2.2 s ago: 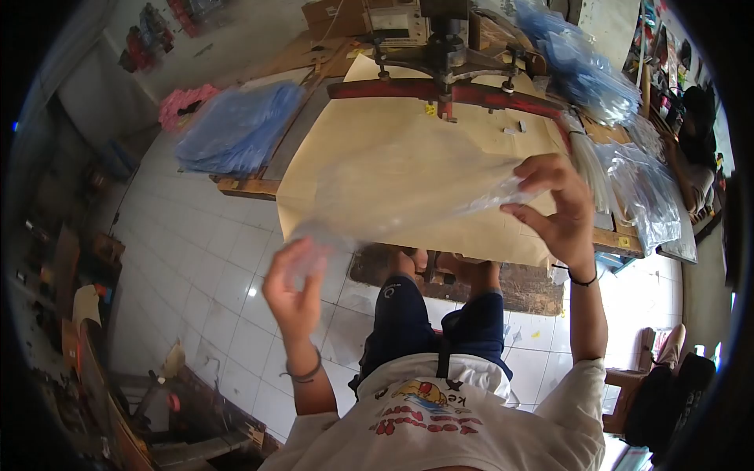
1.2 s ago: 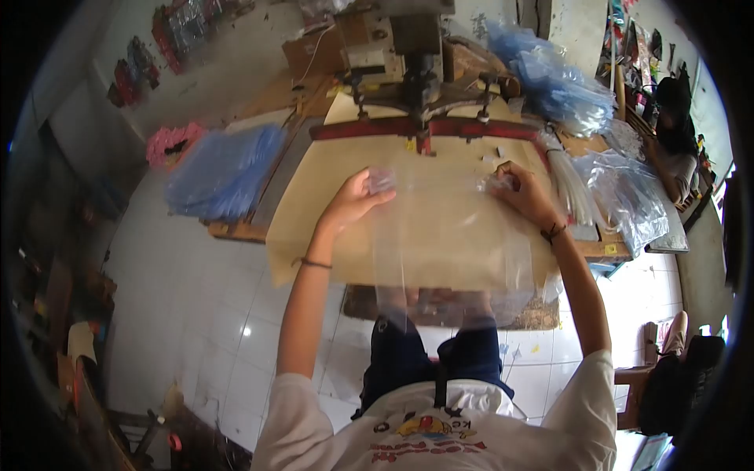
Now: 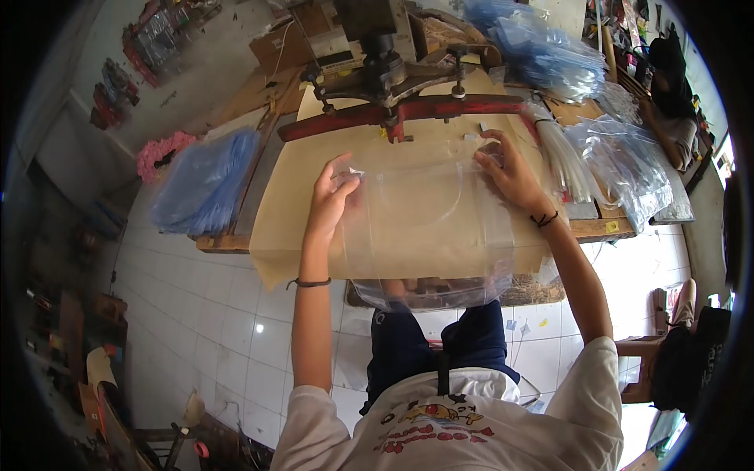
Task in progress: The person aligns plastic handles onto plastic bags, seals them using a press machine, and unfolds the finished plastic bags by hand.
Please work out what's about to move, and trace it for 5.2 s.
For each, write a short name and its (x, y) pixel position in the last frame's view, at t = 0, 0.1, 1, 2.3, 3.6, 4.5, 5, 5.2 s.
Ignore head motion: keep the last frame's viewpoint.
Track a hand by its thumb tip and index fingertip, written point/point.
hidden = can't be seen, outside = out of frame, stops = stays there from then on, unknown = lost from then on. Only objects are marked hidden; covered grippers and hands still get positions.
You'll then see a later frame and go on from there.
clear plastic bag: (426, 233) (429, 234) (425, 241) (388, 246) (347, 225) (346, 169) (352, 165) (371, 173)
left hand: (356, 174)/(354, 159) (356, 170)/(353, 161) (348, 173)/(351, 171) (328, 333)/(341, 324) (405, 311)/(362, 279) (325, 228)/(325, 201) (327, 216)/(320, 193) (329, 187)/(323, 171)
right hand: (478, 157)/(483, 137) (480, 157)/(483, 137) (486, 148)/(478, 151) (506, 269)/(495, 255) (403, 182)/(404, 179) (416, 144)/(414, 149) (425, 138)/(420, 138) (436, 129)/(432, 132)

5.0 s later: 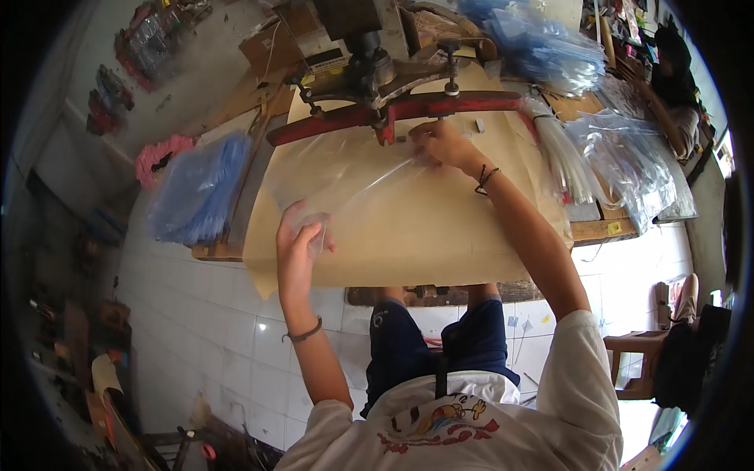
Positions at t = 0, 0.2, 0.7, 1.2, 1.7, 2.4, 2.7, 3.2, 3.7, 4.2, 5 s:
clear plastic bag: (342, 171) (362, 178) (377, 171) (398, 183) (403, 191) stops
left hand: (317, 225)/(309, 201) (318, 195)/(313, 177) (315, 172)/(313, 173) (336, 145)/(329, 136) (352, 147)/(331, 132) (351, 161)/(359, 140) (345, 151)/(354, 131) (353, 143)/(354, 129) (354, 146)/(359, 131) (350, 148)/(360, 130) (352, 146)/(354, 132)
right hand: (418, 139)/(412, 139) (429, 129)/(425, 132) (435, 132)/(435, 149) (452, 122)/(449, 140) (458, 114)/(460, 130) (463, 145)/(455, 126) (466, 133)/(454, 115) (461, 134)/(453, 118) (467, 140)/(458, 124) (469, 137)/(456, 121) (462, 136)/(455, 125)

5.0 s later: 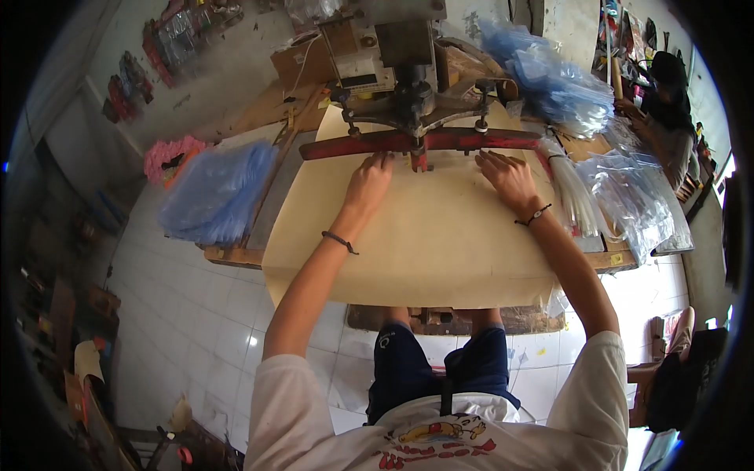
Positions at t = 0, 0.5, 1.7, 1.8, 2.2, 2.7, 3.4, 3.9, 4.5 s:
left hand: (382, 169)/(387, 156) (384, 168)/(388, 154) (403, 162)/(396, 163) (407, 162)/(398, 164) (399, 153)/(392, 151) (392, 156)/(386, 158) (402, 162)/(395, 161) (408, 163)/(399, 155) (415, 171)/(406, 154)

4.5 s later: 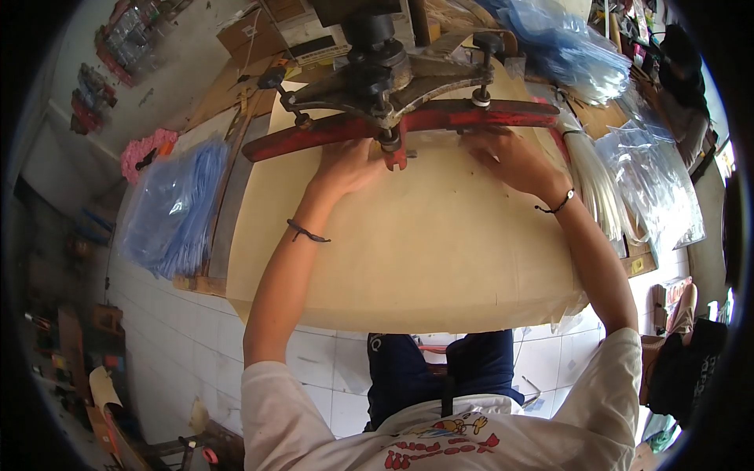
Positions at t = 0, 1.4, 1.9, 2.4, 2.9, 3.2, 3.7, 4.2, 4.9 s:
clear plastic bag: (412, 220) (415, 220) (421, 221) (418, 222) (425, 220) (429, 222) (434, 213) (431, 212) (424, 220)
left hand: (392, 159)/(379, 135) (395, 153)/(385, 137) (377, 145)/(370, 139) (390, 145)/(378, 141) (379, 153)/(369, 149) (385, 150)/(376, 143) (385, 147)/(374, 139) (386, 140)/(376, 128) (379, 148)/(370, 147)
right hand: (478, 155)/(467, 146) (476, 171)/(476, 137) (469, 182)/(484, 139) (465, 183)/(477, 146) (489, 168)/(499, 129) (509, 157)/(496, 135) (511, 159)/(490, 145) (507, 163)/(485, 146) (496, 160)/(480, 147)

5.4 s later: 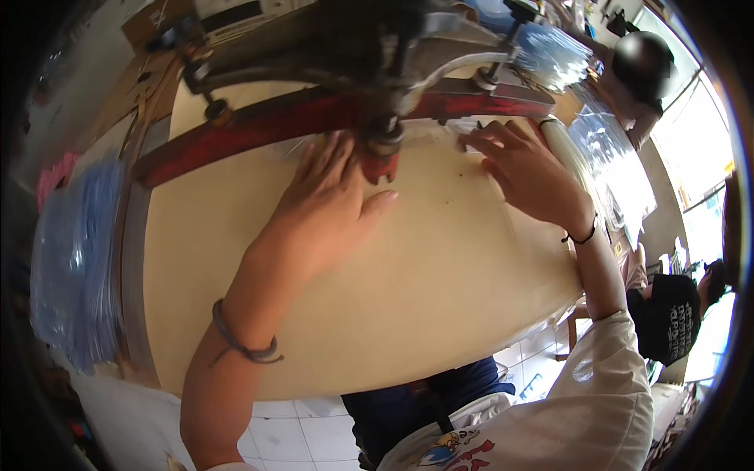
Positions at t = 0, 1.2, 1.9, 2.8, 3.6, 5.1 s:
clear plastic bag: (406, 241) (397, 240) (388, 240) (396, 240) (390, 244) (391, 245)
left hand: (385, 199)/(356, 145) (374, 212)/(324, 165) (369, 220)/(324, 159) (377, 233)/(322, 162) (372, 230)/(320, 158) (363, 387)/(377, 352)
right hand: (489, 161)/(469, 144) (468, 179)/(468, 143) (468, 179)/(463, 144) (472, 193)/(481, 126) (472, 196)/(465, 144) (558, 99)/(553, 89)

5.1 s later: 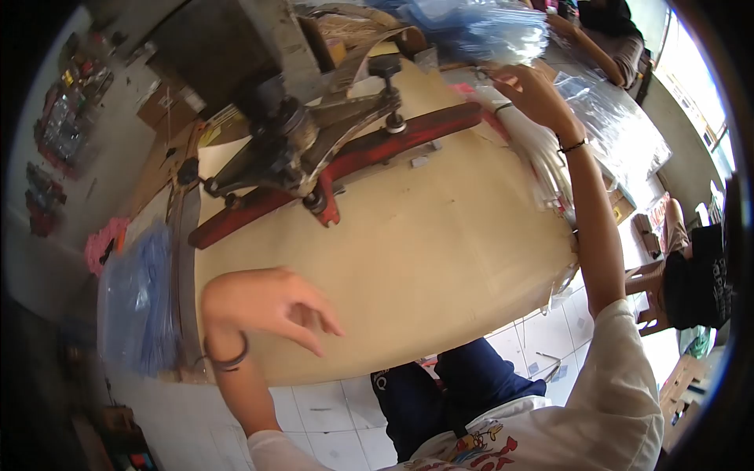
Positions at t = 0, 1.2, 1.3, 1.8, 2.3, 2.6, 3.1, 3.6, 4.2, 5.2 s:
clear plastic handle strip: hidden (510, 75) (508, 99) (471, 268) (415, 247) (430, 277) (384, 278) (338, 236) (357, 227) (358, 225)
left hand: (318, 356)/(336, 334) (397, 380)/(436, 346) (405, 376)/(445, 332) (423, 295)/(444, 272) (433, 337)/(437, 281) (422, 327)/(416, 325) (357, 296)/(366, 299) (291, 262)/(298, 251) (291, 237)/(298, 226) (297, 224)/(298, 217)
right hand: (499, 83)/(496, 75) (526, 50)/(518, 28) (559, 75)/(560, 56) (446, 225)/(444, 238) (401, 184)/(382, 182) (402, 217)/(376, 212) (413, 277)/(409, 264) (389, 219)/(388, 218) (411, 228)/(405, 223) (405, 229)/(403, 222)

